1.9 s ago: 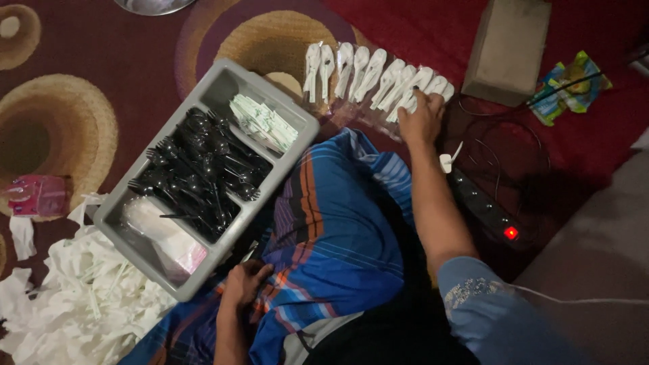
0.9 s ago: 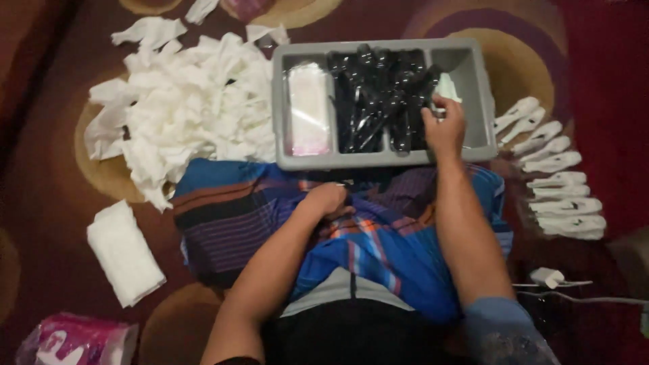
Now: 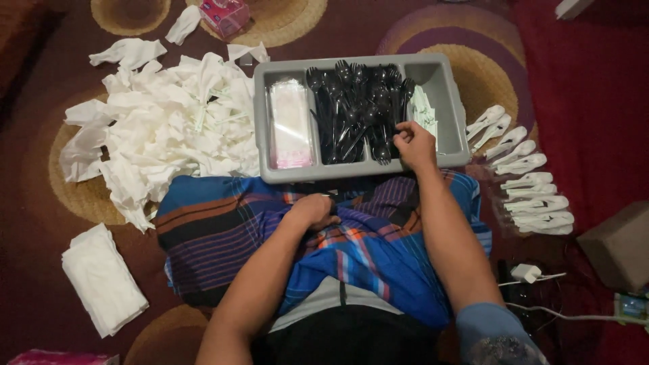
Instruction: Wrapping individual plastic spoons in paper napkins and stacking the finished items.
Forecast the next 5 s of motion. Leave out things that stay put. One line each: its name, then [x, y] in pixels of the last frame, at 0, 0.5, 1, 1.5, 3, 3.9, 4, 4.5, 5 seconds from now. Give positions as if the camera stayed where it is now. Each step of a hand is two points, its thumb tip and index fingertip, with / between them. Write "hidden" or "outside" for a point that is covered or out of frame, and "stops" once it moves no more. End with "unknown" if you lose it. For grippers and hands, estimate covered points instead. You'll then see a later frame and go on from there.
black plastic spork: hidden hidden [412, 117] [403, 119] [379, 159] [377, 167] [373, 165] [368, 167] [374, 163]
white paper napkin: hidden hidden hidden [121, 200] [352, 174] [347, 174] [346, 177] [321, 168] [328, 163]
left hand: [338, 222]/[326, 213] [333, 221]/[319, 216] [231, 172]/[230, 168] [150, 186]/[150, 186] [344, 166]/[331, 148] [343, 167]/[342, 163] [334, 164]/[331, 160] [278, 146]/[285, 149] [313, 157]/[309, 153]
right hand: [396, 139]/[398, 129] [400, 130]/[403, 124] [400, 134]/[406, 131] [402, 138]/[404, 128] [363, 162]/[365, 173] [356, 181]/[360, 164] [355, 184]/[358, 166] [356, 187]/[355, 177] [359, 173]/[357, 168]

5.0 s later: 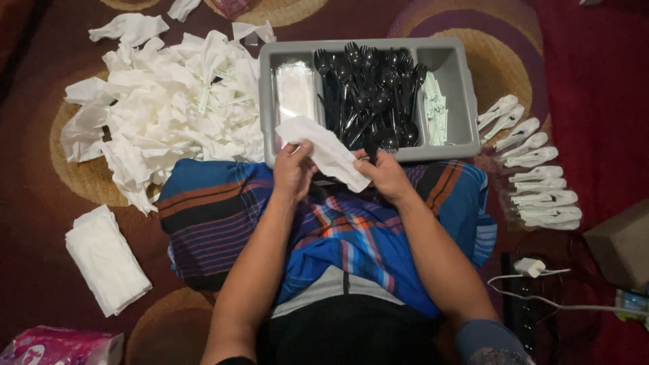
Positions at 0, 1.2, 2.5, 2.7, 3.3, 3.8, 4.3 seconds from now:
black plastic spork: [371, 152] [344, 152] [325, 151] [324, 151] [324, 150] [323, 159] [316, 159]
white paper napkin: [323, 151] [308, 147] [314, 152] [316, 153] stops
left hand: [308, 143]/[304, 140] [302, 138]/[287, 130] [314, 143]/[320, 132] [315, 141]/[319, 131] [313, 142]/[323, 134] [312, 147]/[313, 141] [310, 144]/[303, 143]
right hand: [354, 162]/[353, 157] [355, 166]/[351, 153] [345, 170]/[344, 157] [346, 169]/[354, 154] [351, 164]/[345, 156] [350, 161]/[349, 160] [340, 176]/[343, 171]

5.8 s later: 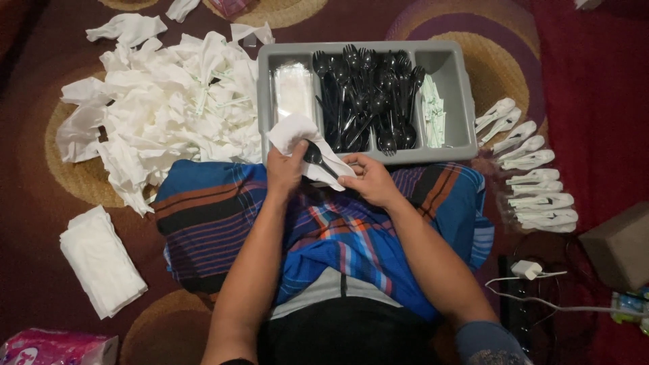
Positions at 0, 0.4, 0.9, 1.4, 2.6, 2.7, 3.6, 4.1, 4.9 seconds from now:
black plastic spork: [320, 162] [327, 162] [329, 161] [326, 158] [331, 172] [336, 180] [345, 192] [345, 194] [348, 189]
white paper napkin: [308, 149] [327, 156] [331, 150] [320, 150] [330, 167] [334, 174] [342, 184] stops
left hand: [307, 145]/[300, 138] [313, 156]/[327, 148] [333, 154]/[336, 142] [310, 140]/[291, 125] [323, 157]/[317, 160] [331, 163]/[325, 166] [341, 173]/[338, 153] [343, 176]/[341, 160] [341, 167]/[336, 159]
right hand: [339, 181]/[341, 161] [342, 177]/[345, 158] [344, 174]/[348, 154] [343, 175]/[347, 156] [369, 149]/[354, 150] [363, 153]/[352, 153] [342, 176]/[345, 163] [345, 178]/[348, 164] [348, 171]/[351, 161]

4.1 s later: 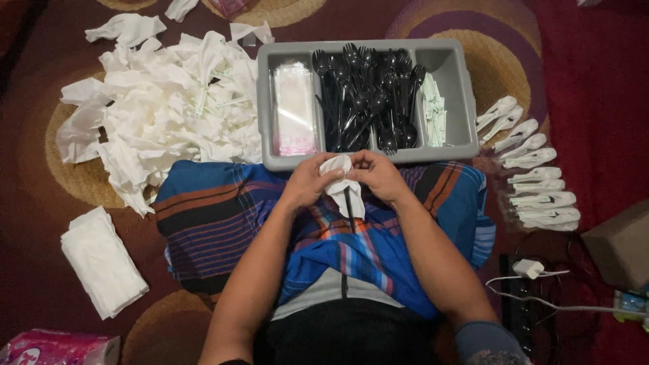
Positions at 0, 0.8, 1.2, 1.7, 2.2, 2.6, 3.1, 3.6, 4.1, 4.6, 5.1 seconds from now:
black plastic spork: [346, 193] [349, 188] [350, 184] [350, 181] [349, 182] [360, 171] [372, 158] stops
white paper napkin: [343, 185] [344, 181] [347, 178] [349, 175] [349, 176] [359, 169] [371, 157] stops
left hand: [343, 175]/[341, 159] [341, 166]/[336, 158] [343, 165]/[340, 158] [347, 169]/[351, 159] [346, 171]/[350, 157] [344, 167]/[341, 151] [355, 175]/[353, 164] [354, 181]/[352, 177] [359, 182]/[352, 188] [358, 177]/[349, 173] [363, 186]/[354, 175]
right hand: [346, 177]/[348, 163] [348, 170]/[351, 160] [351, 165]/[355, 154] [350, 164]/[356, 156] [344, 170]/[351, 156] [362, 153]/[365, 148] [379, 139]/[385, 138] stops

